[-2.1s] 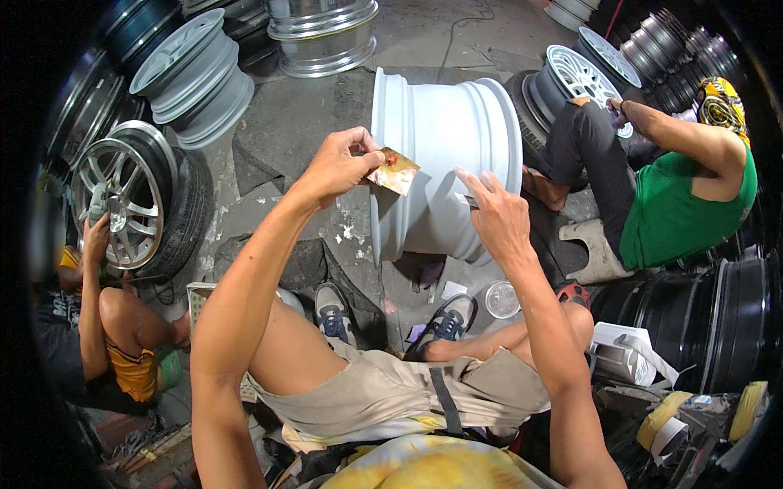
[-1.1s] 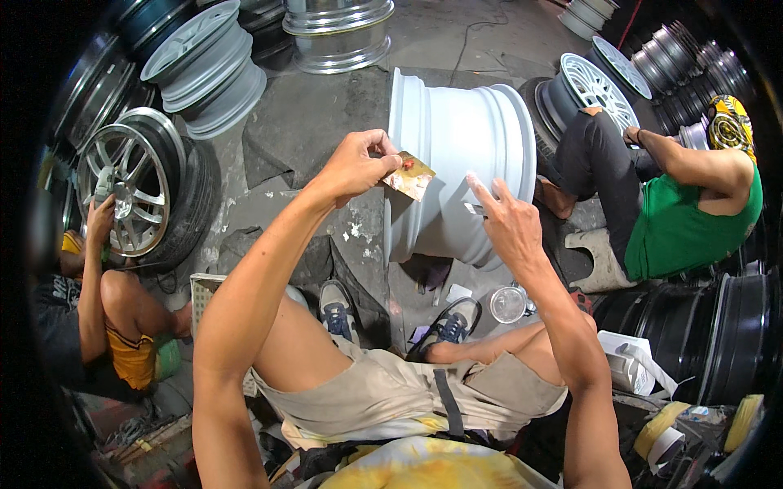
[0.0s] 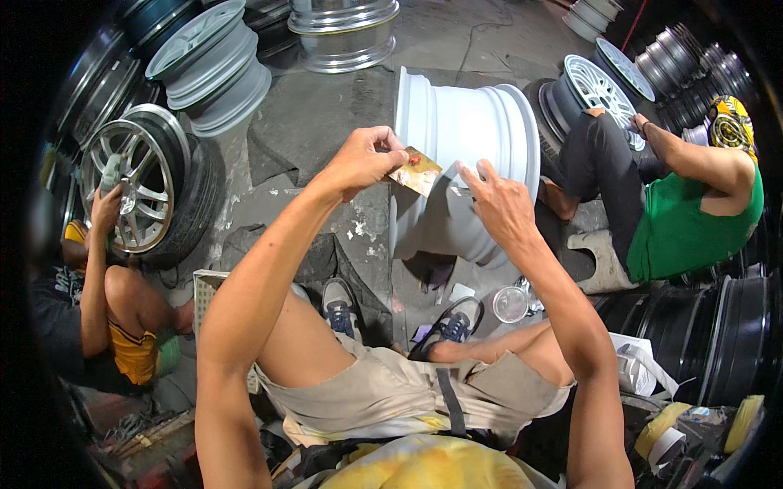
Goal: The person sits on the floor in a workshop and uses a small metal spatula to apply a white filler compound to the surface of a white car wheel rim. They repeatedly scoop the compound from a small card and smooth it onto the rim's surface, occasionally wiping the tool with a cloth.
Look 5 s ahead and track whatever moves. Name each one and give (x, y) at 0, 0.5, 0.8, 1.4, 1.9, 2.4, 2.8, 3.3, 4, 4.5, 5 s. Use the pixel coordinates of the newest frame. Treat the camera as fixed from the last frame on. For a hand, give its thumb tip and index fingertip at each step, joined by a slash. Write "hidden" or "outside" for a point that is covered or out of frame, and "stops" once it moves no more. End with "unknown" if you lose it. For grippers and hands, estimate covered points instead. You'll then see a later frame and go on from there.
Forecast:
small yellow card with filler: (417, 171) (424, 138) (424, 97) (375, 173) (363, 214) (358, 222) (398, 231) (530, 221) outside (681, 488) hidden
small metal spatula: (465, 192) (501, 188) (547, 208) (526, 190) (519, 182) (523, 182) (496, 201) hidden hidden hidden hidden
white wheel rim with orange filler patches: (465, 169) (463, 165) (465, 151) (454, 143) (446, 141) (445, 139) (452, 146) stops
left hand: (408, 157)/(400, 158) (411, 126)/(406, 126) (403, 93)/(400, 100) (366, 157)/(361, 157) (357, 196)/(353, 197) (353, 201)/(349, 201) (393, 209)/(386, 209) (476, 187)/(476, 186) (495, 232)/(485, 233) (477, 232)/(465, 233) (432, 241)/(415, 232)
right hand: (482, 189)/(467, 164) (514, 189)/(501, 164) (550, 203)/(558, 184) (515, 189)/(529, 173) (505, 177)/(526, 162) (505, 180)/(524, 162) (494, 208)/(512, 164) (564, 235)/(582, 180) unknown

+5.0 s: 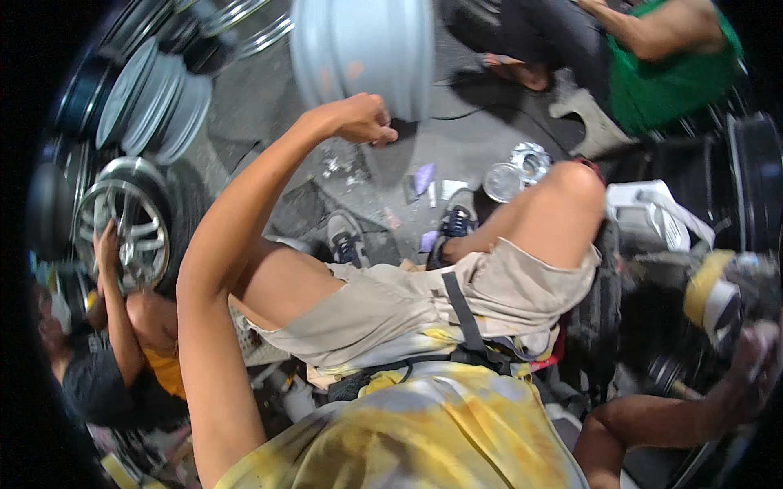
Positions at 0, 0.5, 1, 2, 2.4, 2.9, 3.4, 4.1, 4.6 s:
small metal spatula: hidden hidden hidden (464, 160) (425, 180) (415, 178) (397, 158) (398, 169) (411, 168)
tan wiping cloth: hidden hidden hidden (229, 242) (290, 188) (369, 199) (373, 209) (340, 221) (349, 203)
left hand: (392, 138)/(375, 138) (254, 215)/(254, 223) (317, 302)/(328, 309) (207, 252)/(219, 241) (227, 168)/(238, 164) (359, 186)/(359, 167) (348, 189)/(352, 156) (319, 196)/(324, 176) (311, 171)/(316, 163)

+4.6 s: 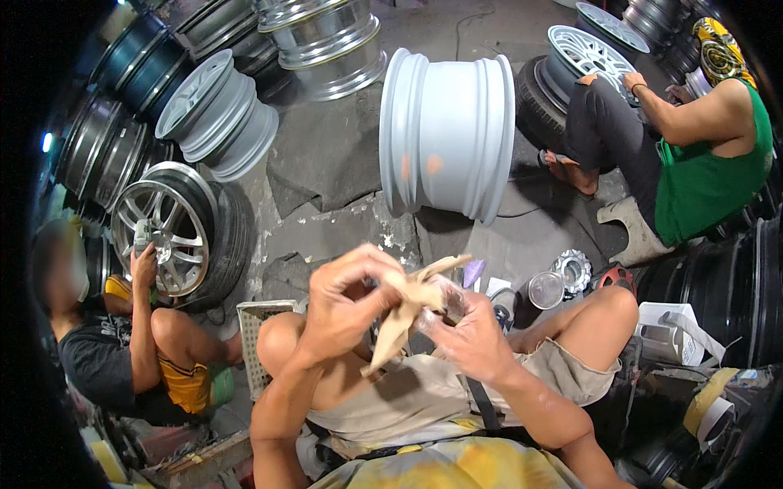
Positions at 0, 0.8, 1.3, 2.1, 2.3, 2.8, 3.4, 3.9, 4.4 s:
small metal spatula: (476, 292) (483, 284) (474, 329) (455, 401) (461, 407) (608, 251) (645, 220) (597, 224) (532, 273)
tan wiping cloth: (410, 306) (379, 248) (423, 334) (445, 422) (446, 429) (407, 324) (441, 328) (441, 328) hidden
left hand: (386, 277)/(392, 272) (342, 234)/(370, 218) (406, 310)/(431, 304) (430, 404)/(412, 398) (436, 414)/(415, 404) (420, 319)/(407, 322) (418, 265)/(415, 267) (353, 228)/(354, 215) (334, 189)/(328, 195)
right hand: (419, 310)/(413, 304) (491, 301)/(472, 303) (452, 340)/(449, 344) (464, 411)/(473, 399) (477, 417)/(483, 404) (615, 265)/(603, 268) (645, 238)/(626, 245) (606, 239)/(592, 239) (525, 294)/(547, 275)

